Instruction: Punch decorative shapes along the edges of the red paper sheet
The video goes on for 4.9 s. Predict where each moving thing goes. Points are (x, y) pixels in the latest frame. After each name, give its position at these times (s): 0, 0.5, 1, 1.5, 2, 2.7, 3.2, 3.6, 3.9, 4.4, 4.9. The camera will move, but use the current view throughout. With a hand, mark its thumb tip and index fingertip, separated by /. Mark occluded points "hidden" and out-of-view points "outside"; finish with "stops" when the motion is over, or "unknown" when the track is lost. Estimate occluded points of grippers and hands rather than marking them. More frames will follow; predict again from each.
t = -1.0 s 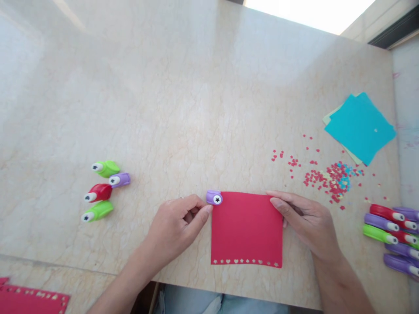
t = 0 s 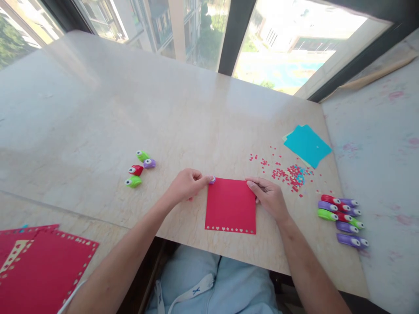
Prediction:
red paper sheet: (231, 206) (230, 205) (230, 206) (231, 207) (231, 207) (238, 204) (238, 205) (239, 204) (227, 212) (233, 191) (238, 207)
purple craft punch: (211, 180) (211, 180) (212, 180) (212, 180) (212, 181) (210, 175) (210, 176) (201, 170) stops
left hand: (213, 177)/(200, 188) (215, 177)/(201, 188) (215, 178)/(201, 186) (216, 178)/(202, 184) (216, 178)/(201, 184) (210, 167)/(200, 178) (218, 183)/(208, 166) (210, 173)/(202, 174) (207, 172)/(199, 174) stops
right hand: (249, 183)/(245, 180) (250, 183)/(243, 180) (250, 184)/(242, 181) (250, 184)/(242, 181) (250, 184)/(242, 181) (259, 183)/(251, 180) (260, 183)/(252, 181) (263, 184)/(254, 182) (248, 188)/(240, 187) (261, 183)/(255, 178) (264, 188)/(254, 183)

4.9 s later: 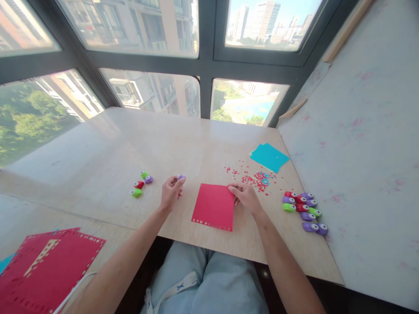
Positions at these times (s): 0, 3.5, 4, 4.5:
red paper sheet: (214, 207) hidden hidden (206, 219)
left hand: (185, 178)/(181, 181) (326, 237)/(327, 220) (324, 234)/(322, 227) (321, 225)/(317, 203)

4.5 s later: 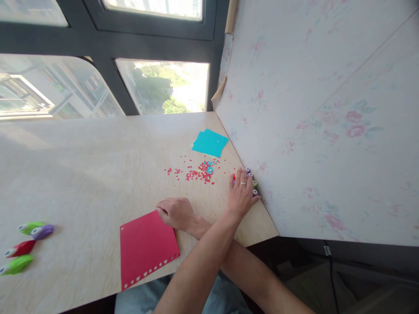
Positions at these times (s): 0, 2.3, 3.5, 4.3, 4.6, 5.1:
green craft punch: (16, 264) (16, 264) (16, 264) (21, 271) (63, 255) (84, 240)
left hand: (259, 195)/(253, 177) (247, 199)/(238, 167) (148, 229)/(152, 222) (32, 268)/(1, 270) (69, 254)/(59, 249) (89, 242)/(89, 232)

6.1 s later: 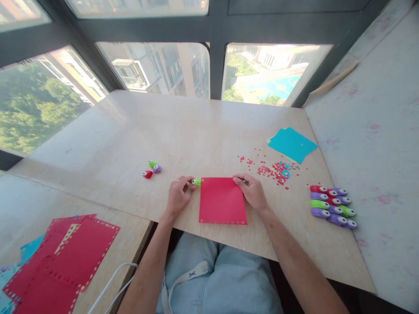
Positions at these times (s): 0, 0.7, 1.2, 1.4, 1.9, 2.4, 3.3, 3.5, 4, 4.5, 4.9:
left hand: (194, 185)/(195, 181) (195, 186)/(196, 182) (197, 187)/(197, 182) (198, 187)/(197, 183) (199, 187)/(198, 184) (200, 189)/(201, 184) (200, 190)/(200, 184) (200, 189)/(200, 183) (188, 183)/(187, 189) (199, 182)/(191, 193) (203, 185)/(192, 195)

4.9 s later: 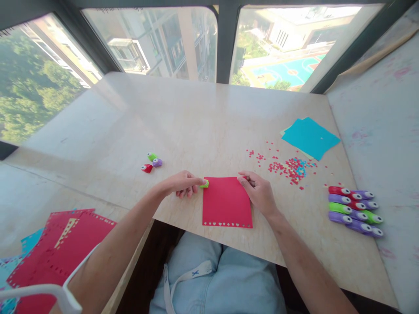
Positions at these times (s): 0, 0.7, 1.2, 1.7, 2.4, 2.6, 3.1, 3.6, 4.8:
red paper sheet: (227, 201) (226, 201) (227, 202) (227, 202) (231, 200) (236, 199) (237, 198) (231, 207) hidden
green craft punch: (204, 183) (204, 182) (205, 184) (204, 183) (207, 186) (207, 187) (199, 180) (193, 179) (317, 226)
left hand: (208, 183)/(195, 193) (210, 184)/(197, 190) (211, 184)/(199, 190) (210, 184)/(202, 187) (209, 185)/(196, 191) (206, 185)/(192, 191) (203, 186)/(198, 184) (198, 185)/(194, 184) (325, 241)/(323, 230)
right hand: (240, 177)/(237, 175) (240, 177)/(237, 175) (241, 178)/(237, 175) (241, 178)/(237, 176) (246, 177)/(242, 176) (253, 176)/(248, 175) (255, 177)/(251, 175) (242, 182)/(239, 179) unknown

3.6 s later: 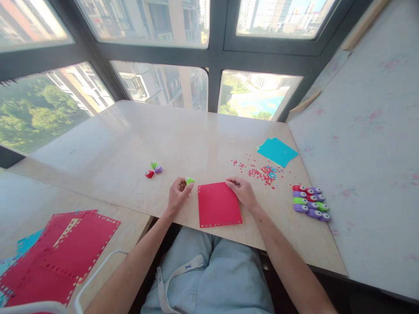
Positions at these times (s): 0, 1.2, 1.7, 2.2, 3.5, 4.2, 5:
green craft punch: (189, 181) (281, 212) (286, 200) (291, 188) (286, 187) stops
red craft punch: (149, 174) (149, 174) (149, 174) (149, 174) (156, 177) (194, 177) (196, 178)
left hand: (193, 183)/(190, 184) (285, 217)/(284, 211) (287, 203)/(285, 201) (289, 191)/(294, 187) (161, 179)/(158, 174) (195, 180)/(189, 184) (196, 181)/(196, 178)

